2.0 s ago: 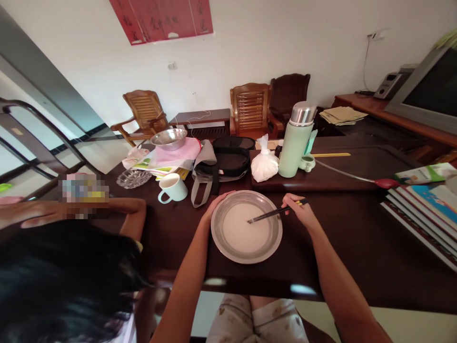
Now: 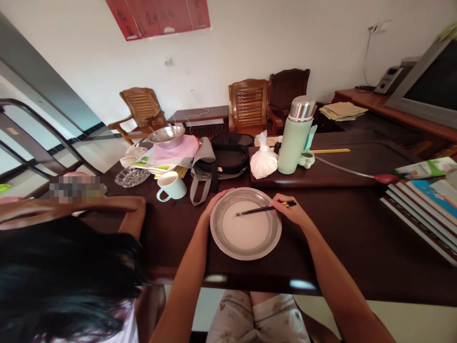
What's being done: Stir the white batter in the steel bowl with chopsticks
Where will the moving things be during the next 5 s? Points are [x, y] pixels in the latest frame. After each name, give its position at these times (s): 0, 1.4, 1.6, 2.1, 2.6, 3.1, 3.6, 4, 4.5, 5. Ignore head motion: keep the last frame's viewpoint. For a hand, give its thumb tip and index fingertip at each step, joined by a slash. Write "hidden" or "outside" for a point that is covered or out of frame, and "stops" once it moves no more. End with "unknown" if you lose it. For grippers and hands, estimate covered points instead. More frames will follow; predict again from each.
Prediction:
pair of black chopsticks: [266, 209] [266, 210] [277, 211] [267, 213] [278, 208] [270, 215] [271, 208] [274, 205] [276, 213] [267, 211]
right hand: [273, 202]/[275, 209] [274, 202]/[275, 209] [280, 197]/[280, 208] [274, 203]/[275, 210] [281, 196]/[281, 206] [276, 202]/[277, 211] [276, 200]/[277, 208] [278, 197]/[279, 206] [279, 198]/[280, 209] [275, 203]/[275, 210]

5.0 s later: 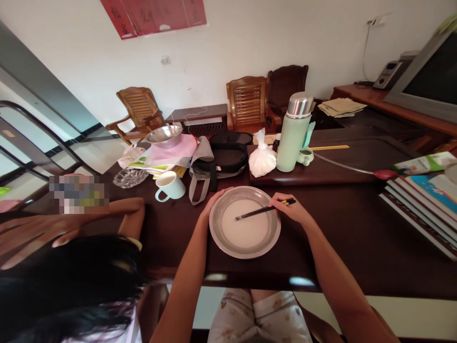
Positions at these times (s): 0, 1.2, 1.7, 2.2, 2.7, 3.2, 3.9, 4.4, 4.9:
pair of black chopsticks: [266, 210] [277, 206] [272, 213] [268, 206] [277, 205] [271, 209] [277, 209] [266, 208] [278, 202]
right hand: [273, 201]/[273, 208] [280, 193]/[280, 204] [276, 198]/[277, 208] [274, 199]/[276, 206] [281, 192]/[281, 203] [278, 196]/[278, 206] [281, 193]/[281, 205] [274, 200]/[275, 207] [280, 193]/[282, 202]

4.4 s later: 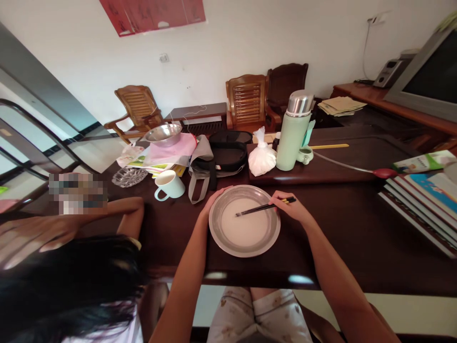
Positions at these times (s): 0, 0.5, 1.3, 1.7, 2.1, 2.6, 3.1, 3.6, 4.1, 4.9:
pair of black chopsticks: [266, 207] [277, 201] [279, 208] [274, 210] [267, 211] [269, 205] [280, 206] [268, 210] [279, 203] [279, 206]
right hand: [274, 199]/[274, 206] [280, 192]/[281, 201] [281, 192]/[282, 204] [278, 196]/[278, 206] [275, 198]/[276, 207] [276, 197]/[276, 205] [282, 192]/[283, 203] [275, 199]/[276, 207] [281, 193]/[282, 202] [280, 193]/[281, 203]

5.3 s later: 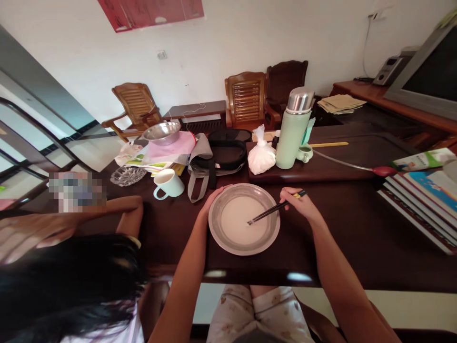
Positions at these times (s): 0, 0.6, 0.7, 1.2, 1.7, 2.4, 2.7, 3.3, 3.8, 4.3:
pair of black chopsticks: [276, 208] [273, 202] [278, 205] [266, 210] [272, 201] [270, 202] [266, 209] [280, 204] [267, 209] [272, 202]
right hand: [279, 192]/[280, 203] [277, 193]/[278, 201] [280, 190]/[280, 201] [272, 199]/[273, 207] [277, 193]/[278, 201] [276, 195]/[277, 202] [273, 198]/[274, 205] [281, 190]/[282, 200] [273, 197]/[273, 205] [277, 193]/[278, 201]

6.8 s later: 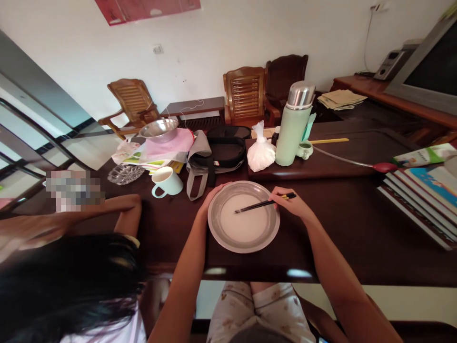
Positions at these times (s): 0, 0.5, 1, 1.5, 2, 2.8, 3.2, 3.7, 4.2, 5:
pair of black chopsticks: [266, 203] [277, 200] [271, 207] [267, 201] [277, 202] [273, 206] [271, 206] [272, 200] [277, 201] [265, 204]
right hand: [273, 196]/[273, 202] [279, 189]/[280, 199] [276, 192]/[277, 202] [273, 195]/[274, 201] [279, 189]/[280, 200] [276, 192]/[278, 202] [275, 193]/[277, 202] [278, 191]/[277, 198] [280, 186]/[280, 197] [271, 194]/[272, 200]

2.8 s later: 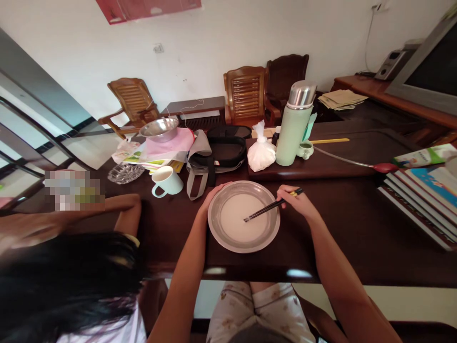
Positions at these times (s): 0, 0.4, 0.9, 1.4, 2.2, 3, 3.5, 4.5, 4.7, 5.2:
pair of black chopsticks: [273, 205] [271, 206] [272, 200] [277, 201] [265, 203] [264, 204] [275, 203] [263, 210] [276, 204] [272, 209]
right hand: [277, 191]/[278, 201] [276, 192]/[277, 202] [278, 191]/[277, 197] [280, 185]/[280, 196] [271, 193]/[272, 199] [269, 198]/[271, 202] [276, 192]/[277, 200] [267, 200]/[270, 206] [276, 193]/[277, 201] [273, 196]/[274, 205]

